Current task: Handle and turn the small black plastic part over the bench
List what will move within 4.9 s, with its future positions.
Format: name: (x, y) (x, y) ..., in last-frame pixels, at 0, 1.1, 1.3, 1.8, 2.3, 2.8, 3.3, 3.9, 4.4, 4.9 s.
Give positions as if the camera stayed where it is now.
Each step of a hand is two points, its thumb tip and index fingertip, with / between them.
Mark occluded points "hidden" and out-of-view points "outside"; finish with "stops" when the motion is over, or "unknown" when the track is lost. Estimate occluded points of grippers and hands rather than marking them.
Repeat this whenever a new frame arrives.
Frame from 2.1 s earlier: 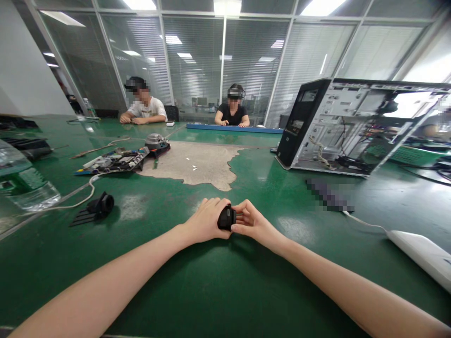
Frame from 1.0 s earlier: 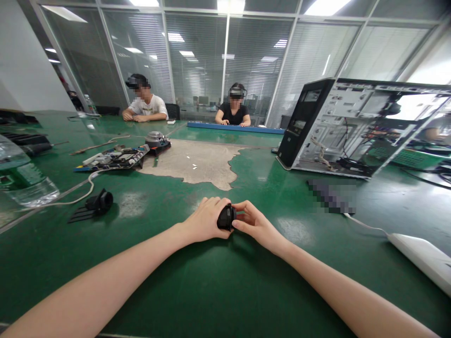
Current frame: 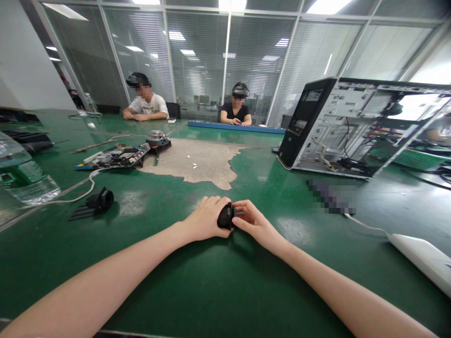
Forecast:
left hand: (230, 230)/(231, 208) (232, 230)/(232, 209) (228, 231)/(231, 208) (231, 230)/(231, 209) (235, 232)/(231, 211) (235, 232)/(231, 212) (239, 232)/(232, 210) (240, 230)/(232, 214) (239, 236)/(232, 214) (237, 229)/(235, 208)
right hand: (235, 219)/(234, 209) (235, 219)/(234, 208) (233, 227)/(237, 212) (234, 224)/(235, 211) (233, 223)/(233, 210) (234, 221)/(235, 211) (235, 223)/(235, 211) (237, 228)/(236, 213) (235, 232)/(232, 216) (233, 230)/(232, 218)

